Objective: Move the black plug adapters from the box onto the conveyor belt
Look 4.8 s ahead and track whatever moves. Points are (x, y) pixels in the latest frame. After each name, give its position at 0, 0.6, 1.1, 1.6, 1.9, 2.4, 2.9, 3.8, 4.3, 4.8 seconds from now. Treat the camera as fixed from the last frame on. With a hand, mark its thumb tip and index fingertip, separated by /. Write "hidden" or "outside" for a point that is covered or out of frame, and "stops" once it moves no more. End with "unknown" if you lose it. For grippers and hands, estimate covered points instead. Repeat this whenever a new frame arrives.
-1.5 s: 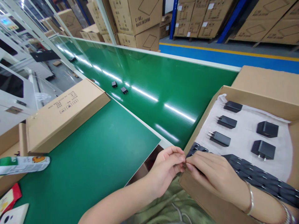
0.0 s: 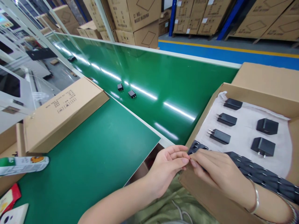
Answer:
black plug adapter: (120, 87) (120, 87) (120, 87) (120, 87) (120, 87) (136, 92) (158, 104) (228, 146) (231, 132) hidden
black plug adapter: (132, 94) (132, 94) (132, 94) (132, 94) (132, 94) (153, 96) (162, 104) hidden (244, 138) hidden
left hand: (194, 162)/(188, 150) (199, 169)/(193, 149) (199, 168)/(193, 150) (185, 158)/(187, 149) (144, 115)/(148, 114) (138, 97)/(131, 96) (152, 115)/(153, 110) (130, 118)/(135, 119) stops
right hand: (193, 161)/(194, 168) (199, 168)/(199, 176) (198, 166)/(200, 175) (197, 154)/(196, 160) (159, 113)/(162, 112) (152, 107)/(155, 103) (158, 114)/(159, 110) (198, 127)/(192, 136) (215, 129)/(210, 131) (205, 142)/(208, 150)

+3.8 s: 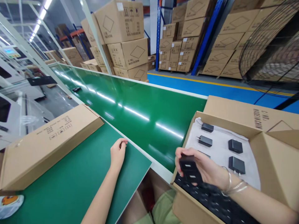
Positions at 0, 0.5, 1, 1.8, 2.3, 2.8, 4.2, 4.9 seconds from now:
black plug adapter: (188, 166) (198, 155) hidden hidden hidden hidden hidden hidden
black plug adapter: (192, 177) (203, 159) hidden hidden hidden hidden hidden hidden
black plug adapter: (204, 155) (204, 155) (204, 155) (201, 149) hidden hidden hidden hidden
black plug adapter: (206, 141) (206, 141) (206, 141) (206, 141) (206, 141) (206, 141) (199, 146) (200, 146)
right hand: (181, 150)/(178, 158) (196, 151)/(193, 153) (192, 164)/(196, 172) (197, 154)/(194, 144) (187, 164)/(186, 166) (229, 154)/(242, 163) (197, 149)/(196, 143) (231, 165)/(228, 157)

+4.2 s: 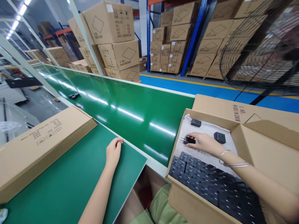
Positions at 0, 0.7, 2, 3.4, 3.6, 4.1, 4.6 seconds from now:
right hand: (188, 143)/(187, 138) (217, 155)/(214, 148) (220, 134)/(216, 130) (195, 125)/(194, 122) (194, 126)/(194, 124) (192, 128)/(192, 125) (193, 130)/(191, 127)

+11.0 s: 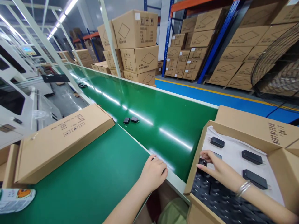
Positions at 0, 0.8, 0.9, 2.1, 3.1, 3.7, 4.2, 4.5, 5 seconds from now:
pair of black plug adapters: (131, 120) (131, 120) (131, 120) (145, 128) (173, 148) (208, 194) (260, 185) (276, 205) hidden
left hand: (166, 169)/(165, 174) (166, 170)/(165, 175) (166, 170)/(165, 175) (171, 171)/(168, 173) (169, 170)/(167, 174) (166, 169)/(165, 174) stops
right hand: (197, 165)/(199, 157) (170, 133)/(167, 131) (163, 131)/(161, 129) (142, 133)/(139, 126) (162, 138)/(158, 144) (196, 172)/(193, 183) (253, 176)/(250, 181) (263, 190)/(267, 199) (260, 197)/(260, 207)

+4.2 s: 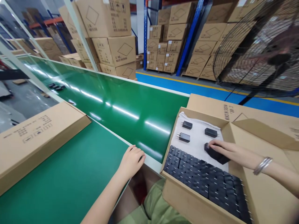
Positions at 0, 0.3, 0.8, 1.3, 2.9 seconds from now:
pair of black plug adapters: (216, 153) (227, 165) hidden hidden hidden
right hand: (210, 147)/(209, 151) (217, 156)/(221, 162) (215, 162)/(216, 169) unknown

